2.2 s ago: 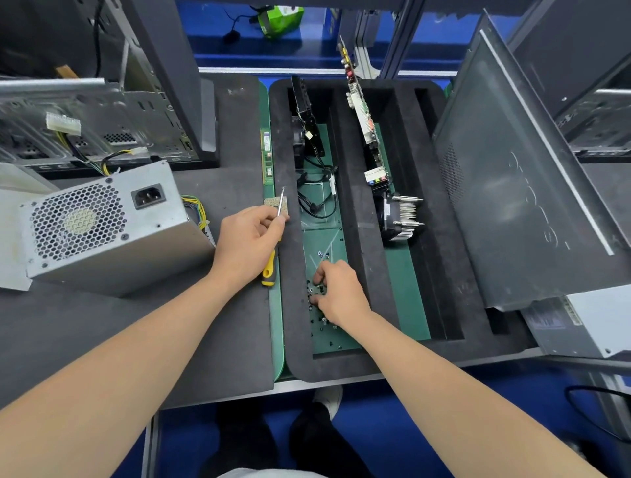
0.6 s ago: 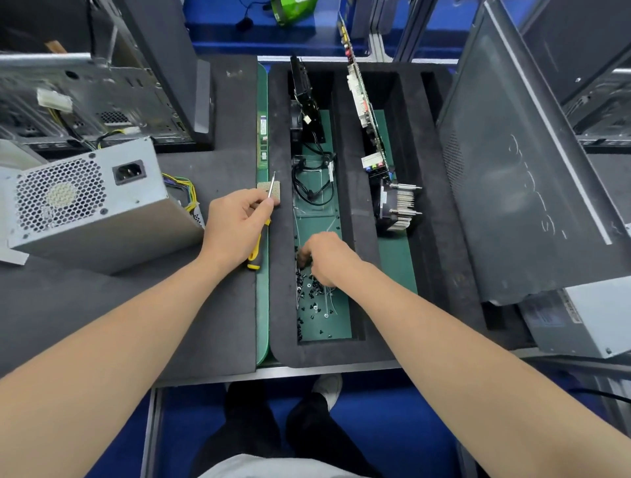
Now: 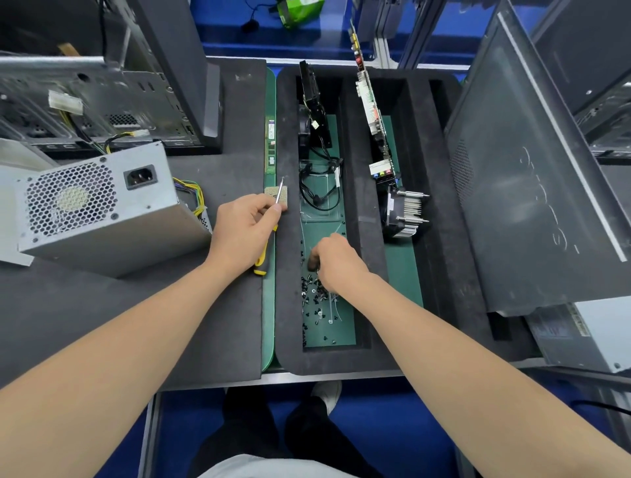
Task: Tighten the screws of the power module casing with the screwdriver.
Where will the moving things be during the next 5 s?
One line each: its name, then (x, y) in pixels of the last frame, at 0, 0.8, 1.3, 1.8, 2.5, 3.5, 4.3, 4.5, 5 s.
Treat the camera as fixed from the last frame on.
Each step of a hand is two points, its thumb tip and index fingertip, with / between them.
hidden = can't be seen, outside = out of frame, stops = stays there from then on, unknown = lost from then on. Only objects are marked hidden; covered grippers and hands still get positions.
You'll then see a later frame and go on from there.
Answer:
yellow and black screwdriver: (269, 230) (270, 226) (267, 205) (177, 120) outside outside outside outside outside
small screw: hidden hidden hidden hidden outside outside (16, 165) (22, 168) (40, 170)
left hand: (277, 202)/(284, 209) (280, 204)/(284, 191) (278, 175)/(283, 164) (135, 72)/(162, 87) outside outside (21, 172)/(9, 146) (20, 170)/(12, 152) (31, 176)/(42, 165)
right hand: (332, 266)/(318, 262) (318, 249)/(321, 260) (284, 180)/(279, 190) (155, 158)/(193, 123) outside outside outside outside outside

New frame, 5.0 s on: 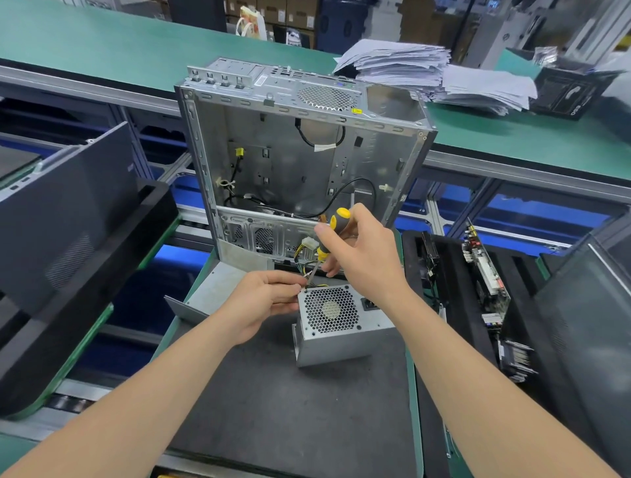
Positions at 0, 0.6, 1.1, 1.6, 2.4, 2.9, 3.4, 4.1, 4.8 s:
yellow and black screwdriver: (325, 247) (312, 252) (312, 248) (313, 247) (322, 251) (320, 250) (326, 242) (322, 245) (321, 246)
left hand: (299, 289)/(305, 283) (299, 290)/(303, 284) (301, 292)/(305, 284) (304, 295)/(307, 283) (302, 295)/(306, 285) (309, 300)/(312, 288) (308, 301)/(311, 288) (306, 301)/(311, 289) (302, 301)/(309, 287)
right hand: (321, 225)/(337, 234) (306, 244)/(303, 230) (291, 240)/(312, 232) (293, 240)/(323, 232) (300, 256)/(313, 239) (294, 237)/(327, 235) (309, 238)/(339, 235) (302, 236)/(328, 230) (299, 235)/(322, 233)

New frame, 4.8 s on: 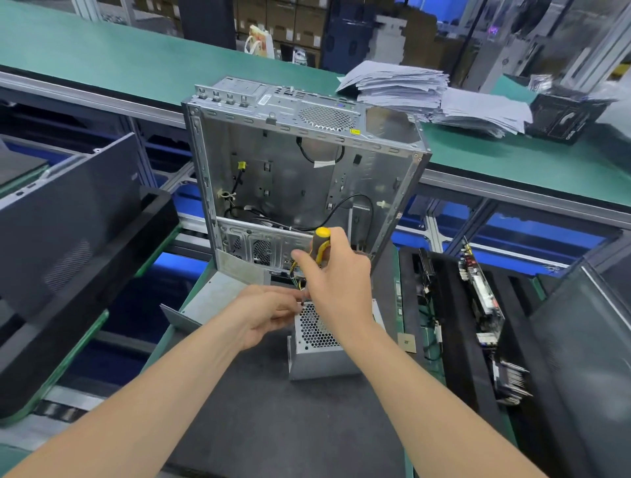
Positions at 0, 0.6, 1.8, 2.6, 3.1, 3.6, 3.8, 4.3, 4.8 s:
yellow and black screwdriver: (317, 260) (309, 269) (312, 266) (311, 269) (320, 260) (319, 256) (343, 247) (414, 285) (480, 384)
left hand: (297, 314)/(304, 301) (299, 312)/(297, 302) (300, 312)/(300, 303) (301, 314)/(297, 308) (302, 313)/(295, 304) (301, 309)/(299, 302) (305, 307)/(301, 298) (356, 278)/(360, 276) (426, 381)/(440, 384)
right hand: (295, 249)/(317, 248) (302, 275)/(298, 267) (279, 271)/(310, 259) (300, 273)/(301, 258) (299, 256)/(316, 244) (302, 254)/(321, 247) (328, 238)/(342, 237) (413, 280)/(434, 286) (474, 391)/(484, 382)

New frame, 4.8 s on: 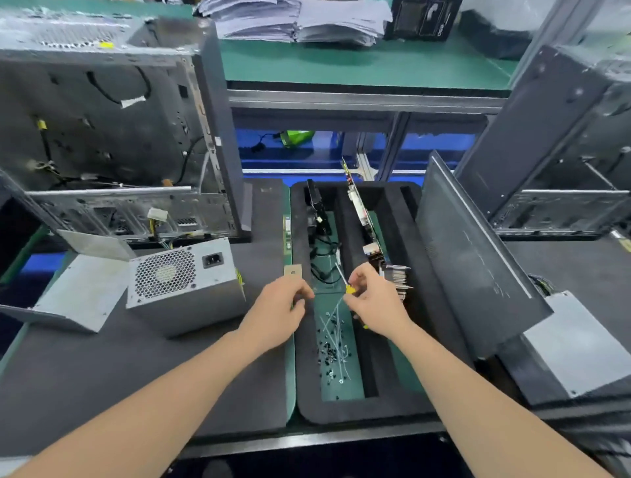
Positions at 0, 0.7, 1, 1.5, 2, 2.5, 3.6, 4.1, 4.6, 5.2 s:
yellow and black screwdriver: (351, 290) (312, 284) (288, 270) stops
left hand: (298, 302)/(311, 299) (317, 299)/(309, 303) (286, 282)/(285, 300) stops
right hand: (349, 297)/(353, 286) (304, 287)/(308, 284) (344, 296)/(332, 299) (331, 310)/(325, 311) (336, 314)/(320, 318) (333, 321)/(321, 325) (331, 336)/(331, 337) (331, 328)/(325, 331) (330, 325)/(323, 330) (330, 342)/(327, 344)

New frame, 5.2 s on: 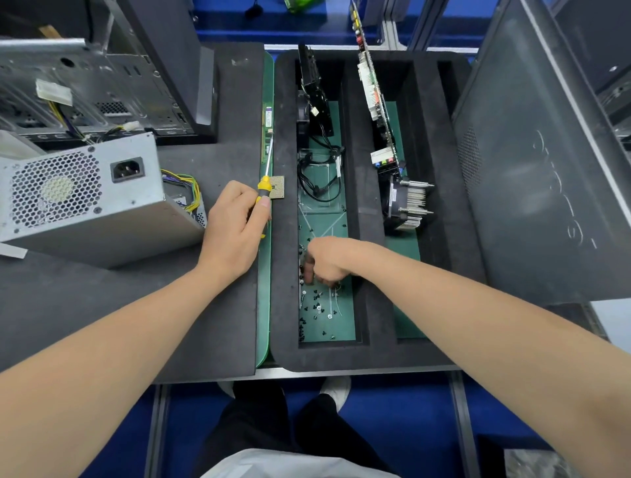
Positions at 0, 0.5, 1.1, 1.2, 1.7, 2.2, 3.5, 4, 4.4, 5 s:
right hand: (319, 273)/(316, 274) (318, 246)/(317, 249) (322, 240)/(318, 242) (326, 227)/(323, 229) (315, 250)/(316, 250) (322, 305)/(322, 313) (308, 289)/(318, 268) (318, 291)/(315, 280) (327, 293)/(324, 281) (311, 274)/(314, 275)

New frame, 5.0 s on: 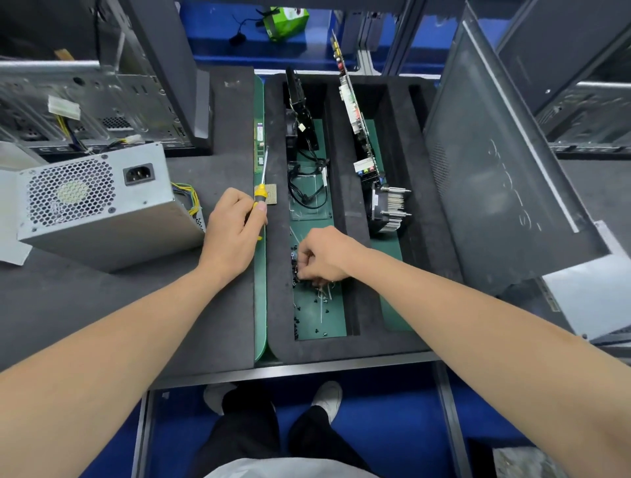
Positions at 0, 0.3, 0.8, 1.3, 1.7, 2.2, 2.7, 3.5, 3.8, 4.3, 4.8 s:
yellow and black screwdriver: (260, 193) (263, 191) (202, 135) (24, 74) outside outside outside outside outside outside outside
small screw: hidden hidden (230, 172) (146, 150) (72, 131) outside outside (12, 130) (29, 182) (38, 217) (51, 222)
left hand: (259, 203)/(262, 226) (260, 207)/(265, 201) (224, 171)/(229, 172) (70, 108)/(72, 108) outside/(15, 89) outside outside (16, 140)/(13, 134) (34, 187)/(24, 179) (31, 218)/(29, 213) (12, 229)/(31, 218)
right hand: (303, 273)/(306, 274) (309, 249)/(307, 252) (237, 176)/(233, 179) (56, 123)/(75, 114) outside outside outside outside outside outside outside

